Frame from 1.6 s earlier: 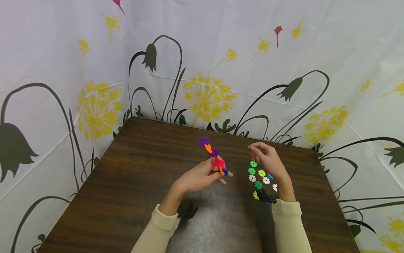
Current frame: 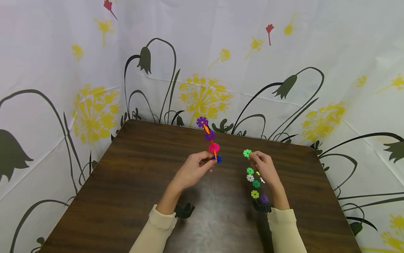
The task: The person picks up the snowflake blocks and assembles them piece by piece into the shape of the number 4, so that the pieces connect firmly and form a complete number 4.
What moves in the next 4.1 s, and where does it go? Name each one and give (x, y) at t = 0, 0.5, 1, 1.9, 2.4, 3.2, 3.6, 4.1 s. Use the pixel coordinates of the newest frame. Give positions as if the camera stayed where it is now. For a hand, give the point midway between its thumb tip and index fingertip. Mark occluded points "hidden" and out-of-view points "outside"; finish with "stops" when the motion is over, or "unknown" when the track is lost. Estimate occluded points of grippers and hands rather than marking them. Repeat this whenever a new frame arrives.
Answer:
multicolored snowflake block assembly: (211, 141) (216, 143) (219, 145) (216, 146) (209, 142) (212, 135) (212, 140) (221, 142)
light green snowflake block: (247, 153) (238, 150) (232, 153) (226, 153) (222, 151) (218, 153) (225, 158) (235, 162)
white snowflake block: (250, 178) (250, 178) (250, 178) (250, 178) (250, 178) (247, 174) (253, 154) (243, 152)
left hand: (209, 161) (213, 159) (214, 160) (210, 159) (210, 157) (206, 159) (211, 164) (218, 167)
right hand: (241, 156) (230, 153) (223, 157) (220, 157) (241, 171) (241, 173) (246, 155) (237, 151)

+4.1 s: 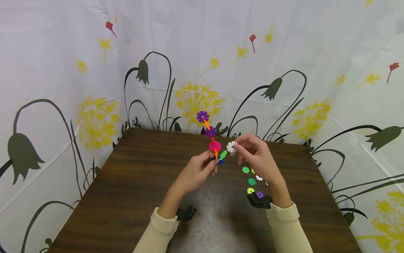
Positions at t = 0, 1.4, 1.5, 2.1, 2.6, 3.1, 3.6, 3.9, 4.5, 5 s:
multicolored snowflake block assembly: (213, 140) (213, 143) (212, 142) (211, 144) (201, 142) (194, 139) (194, 139) (198, 142) (205, 143) (205, 147)
white snowflake block: (232, 147) (225, 153) (225, 152) (220, 157) (215, 151) (208, 147) (208, 148) (212, 152) (219, 153) (220, 153)
light green snowflake block: (246, 169) (246, 169) (246, 169) (246, 169) (246, 169) (246, 169) (244, 170) (243, 173) (242, 164) (233, 152)
left hand: (211, 163) (209, 165) (209, 164) (211, 156) (206, 151) (198, 146) (199, 148) (201, 151) (209, 153) (209, 153)
right hand: (227, 147) (218, 150) (218, 150) (213, 155) (244, 160) (239, 170) (238, 170) (237, 173) (239, 166) (230, 156)

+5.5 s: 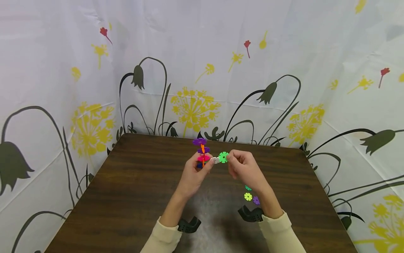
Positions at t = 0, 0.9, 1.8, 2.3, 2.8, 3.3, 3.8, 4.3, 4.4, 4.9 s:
multicolored snowflake block assembly: (203, 155) (200, 152) (184, 150) (183, 149) (187, 151) (191, 152) (191, 153) (186, 151) (186, 152) (190, 153)
white snowflake block: (215, 160) (208, 155) (201, 155) (199, 155) (201, 158) (202, 161) (201, 161) (200, 165) (200, 165) (203, 167)
light green snowflake block: (223, 157) (215, 154) (203, 149) (202, 149) (206, 154) (208, 158) (206, 158) (203, 159) (202, 159) (205, 161)
yellow snowflake block: (252, 175) (252, 175) (252, 175) (247, 173) (227, 152) (218, 152) (215, 154) (211, 155) stops
left hand: (206, 159) (202, 156) (193, 155) (194, 152) (199, 156) (201, 159) (200, 159) (193, 158) (193, 158) (199, 157)
right hand: (220, 161) (222, 155) (244, 174) (241, 173) (223, 153) (215, 152) (208, 156) (205, 156) stops

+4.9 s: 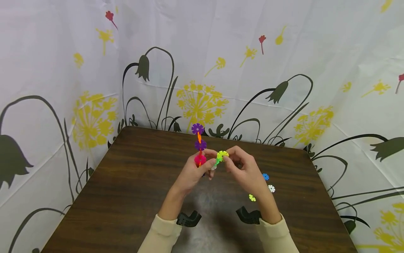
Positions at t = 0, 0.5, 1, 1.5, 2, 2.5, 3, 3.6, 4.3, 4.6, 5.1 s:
multicolored snowflake block assembly: (200, 153) (194, 153) (183, 152) (179, 154) (187, 153) (196, 155) (205, 157) (207, 159) stops
white snowflake block: (213, 167) (209, 163) (203, 159) (198, 155) hidden hidden hidden hidden hidden hidden hidden
light green snowflake block: (217, 162) (213, 160) (203, 153) (200, 150) (206, 153) (215, 156) (224, 160) (226, 163) (223, 164) (221, 165) (219, 169)
yellow snowflake block: (222, 156) (217, 154) (206, 145) (202, 143) (209, 146) (218, 149) (229, 153) (230, 157) (228, 157) (225, 158) (225, 163)
light blue snowflake block: (266, 177) (266, 177) (266, 177) (266, 177) (268, 174) (274, 159) (289, 154) (284, 157) (261, 155) (249, 153) (237, 154)
left hand: (209, 157) (204, 155) (193, 150) (188, 149) (198, 149) (207, 152) (216, 155) (218, 158) (216, 161) (214, 161) (213, 165)
right hand: (216, 159) (228, 156) (254, 158) (258, 174) (257, 176) (256, 161) (243, 153) (235, 155) (230, 157) (227, 158) (225, 162)

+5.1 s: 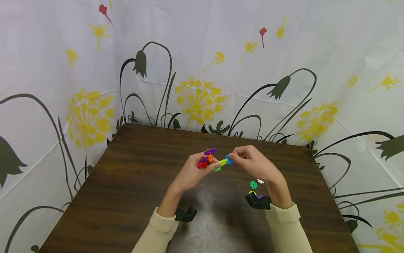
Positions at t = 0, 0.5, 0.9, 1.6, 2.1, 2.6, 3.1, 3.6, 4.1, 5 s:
multicolored snowflake block assembly: (204, 161) (202, 162) (202, 162) (186, 151) (178, 150) (178, 150) (185, 153) (193, 156) stops
light green snowflake block: hidden hidden hidden hidden (188, 165) (189, 166) (196, 166) (202, 173) (203, 176) (198, 175)
white snowflake block: hidden hidden hidden hidden hidden (195, 159) (200, 160) (207, 167) (208, 170) (204, 170)
light green snowflake block: (217, 169) (214, 170) (214, 170) (203, 156) (197, 155) (196, 153) (203, 154) (211, 161) (212, 163) (208, 164)
yellow snowflake block: (223, 162) (221, 164) (220, 165) (206, 149) (202, 147) (200, 144) (206, 146) (215, 153) (217, 156) (213, 157)
light blue snowflake block: (229, 160) (226, 162) (226, 163) (213, 143) (207, 140) (205, 137) (210, 139) (221, 146) (223, 148) (218, 151)
white snowflake block: (261, 181) (261, 181) (261, 181) (261, 181) (261, 181) (261, 178) (253, 169) (239, 148) (228, 142) (221, 146)
left hand: (211, 164) (209, 165) (208, 166) (196, 150) (190, 148) (189, 146) (195, 149) (203, 153) stops
right hand: (223, 161) (222, 164) (222, 165) (251, 161) (253, 177) (253, 179) (247, 168) (234, 148) (224, 141) (215, 144)

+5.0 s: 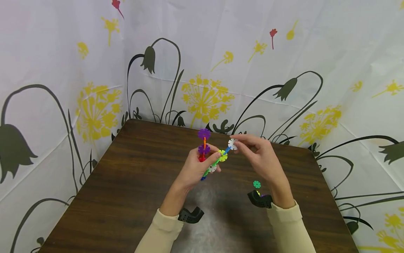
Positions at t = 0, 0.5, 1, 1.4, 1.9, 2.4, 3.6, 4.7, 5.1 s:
light green snowflake block: (206, 173) (206, 174) (207, 169) (208, 167) (210, 170) (212, 173) (218, 174) (212, 171) (211, 169)
white snowflake block: (213, 168) (213, 169) (210, 162) (211, 159) (212, 163) (215, 166) hidden (216, 164) (215, 162)
light green snowflake block: (217, 162) (217, 162) (212, 156) (212, 153) (214, 156) (219, 159) (225, 167) (218, 159) (217, 158)
yellow snowflake block: (222, 155) (222, 155) (215, 147) (213, 145) (217, 149) (222, 152) (228, 160) (221, 151) (220, 150)
light blue snowflake block: (227, 150) (227, 149) (217, 140) (215, 138) (219, 141) (225, 145) (234, 158) (226, 145) (224, 144)
white snowflake block: (232, 144) (232, 142) (221, 132) (219, 129) (222, 133) (230, 137) (241, 152) (231, 137) (229, 136)
white snowflake block: (276, 186) (276, 186) (276, 186) (276, 186) (275, 188) (266, 172) (242, 165) (233, 154) (232, 152)
left hand: (212, 153) (213, 153) (205, 145) (204, 144) (207, 147) (212, 150) (218, 160) (211, 152) (210, 150)
right hand: (225, 143) (231, 139) (266, 161) (267, 182) (267, 186) (258, 174) (231, 167) (241, 172) (254, 188)

